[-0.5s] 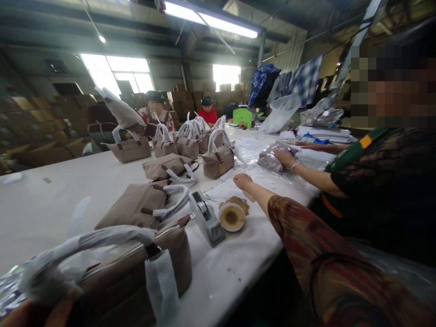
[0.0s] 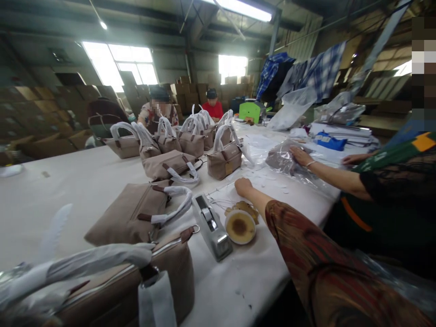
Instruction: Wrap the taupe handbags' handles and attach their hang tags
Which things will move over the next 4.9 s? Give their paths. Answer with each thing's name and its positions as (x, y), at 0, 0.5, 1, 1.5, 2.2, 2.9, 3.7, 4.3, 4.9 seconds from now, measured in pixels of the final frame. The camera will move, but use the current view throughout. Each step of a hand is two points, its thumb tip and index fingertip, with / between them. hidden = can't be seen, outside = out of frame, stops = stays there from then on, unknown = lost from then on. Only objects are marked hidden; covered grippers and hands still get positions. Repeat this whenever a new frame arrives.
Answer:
brown hang tag with string: (240, 188) (246, 191) (217, 231) (157, 313) outside outside hidden hidden hidden
right hand: (234, 187)/(236, 186) (239, 175)/(240, 174) (117, 326)/(128, 318) outside outside outside outside outside outside

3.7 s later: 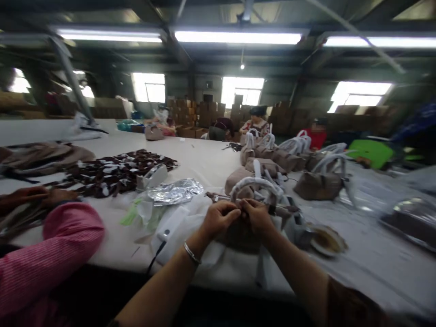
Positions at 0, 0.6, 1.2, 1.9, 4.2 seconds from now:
taupe handbag with wrapped handles: (244, 227) (247, 224) (247, 222) (247, 222) (372, 180)
folded white protective wrap: (264, 254) (265, 253) (264, 254) (264, 252) (434, 196)
left hand: (240, 212)/(241, 212) (237, 204)/(238, 205) (237, 202)/(238, 204) (238, 202)/(239, 205) (377, 126)/(360, 136)
right hand: (241, 200)/(241, 204) (242, 198)/(242, 201) (242, 197)/(242, 203) (243, 197)/(243, 203) (334, 275)/(326, 273)

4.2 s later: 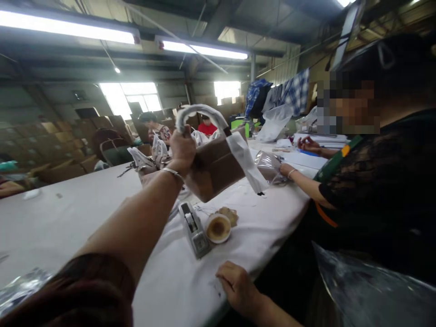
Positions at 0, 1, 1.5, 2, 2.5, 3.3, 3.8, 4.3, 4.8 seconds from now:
taupe handbag with wrapped handles: (215, 168) (239, 188) stops
taupe handbag with wrapped handles: hidden (127, 223) (101, 245) (108, 274) (118, 314) (106, 323) stops
brown hang tag with string: (198, 177) (239, 197) stops
folded white protective wrap: (247, 162) (263, 185) stops
narrow white strip: hidden hidden hidden hidden hidden hidden (260, 204) (205, 278) outside
left hand: (187, 123)/(188, 134) (164, 227)/(165, 224) (60, 194)/(64, 199) unknown
right hand: (222, 279)/(215, 284) (224, 281)/(214, 279) (222, 283)/(215, 282) (185, 288)/(187, 273) (167, 273)/(171, 266) (238, 226)/(235, 224) (254, 204)/(257, 203) (207, 273)/(222, 289) outside

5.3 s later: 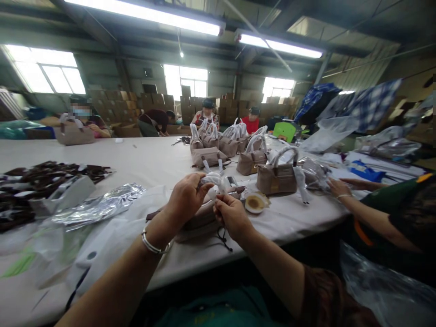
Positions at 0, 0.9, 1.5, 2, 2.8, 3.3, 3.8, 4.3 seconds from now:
taupe handbag with wrapped handles: (201, 218) (201, 218) (201, 218) (201, 218) (201, 218) (201, 218) (197, 209) (194, 211)
narrow white strip: (217, 189) (202, 194) (201, 183) (200, 178) (197, 169) (200, 163) (201, 158) hidden
left hand: (212, 183)/(207, 176) (198, 177)/(201, 182) (199, 179)/(203, 181) (197, 181)/(202, 182) (201, 182)/(207, 181) (203, 178)/(203, 177) (209, 204)/(211, 195) (228, 212)/(226, 219)
right hand: (213, 200)/(213, 200) (207, 208)/(198, 188) (204, 183)/(202, 170) (206, 179)/(202, 169) (201, 172)/(201, 172) (196, 149)/(198, 155) (230, 191)/(231, 192) (230, 210)/(228, 215)

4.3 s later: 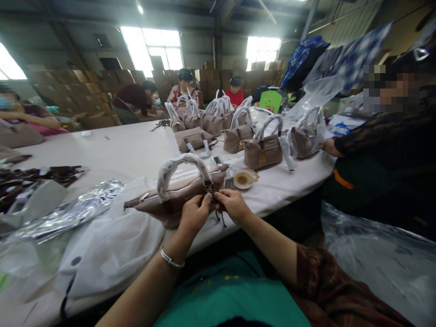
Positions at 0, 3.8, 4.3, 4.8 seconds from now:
taupe handbag with wrapped handles: (178, 200) hidden hidden (186, 189)
white protective sheet: hidden (399, 286) (413, 281) (290, 248)
right hand: (215, 193)/(213, 198) (389, 286)/(380, 264) (428, 268)/(420, 268) (285, 201)/(285, 202)

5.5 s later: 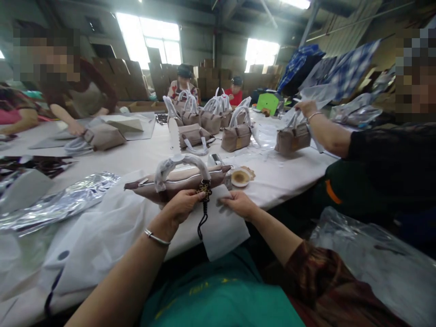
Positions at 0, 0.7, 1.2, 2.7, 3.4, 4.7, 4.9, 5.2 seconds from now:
narrow white strip: (174, 136) (164, 131) (163, 131) (167, 133) (168, 140) (166, 135) (167, 138) (172, 143)
white protective sheet: (221, 223) (209, 208) (200, 205) (192, 210) (197, 206) (206, 209) (203, 211) (203, 212)
left hand: (209, 194)/(206, 196) (202, 185)/(196, 187) (201, 185)/(199, 188) (184, 202)/(185, 201) (194, 186)/(198, 193) (197, 184)/(200, 193) (197, 186)/(199, 193) (199, 188)/(202, 195)
right hand: (220, 200)/(220, 203) (214, 190)/(211, 189) (200, 184)/(197, 183) (193, 184)/(194, 182) (196, 189)/(198, 190) (208, 212)/(206, 203) (206, 202)/(202, 189) (204, 205)/(199, 190)

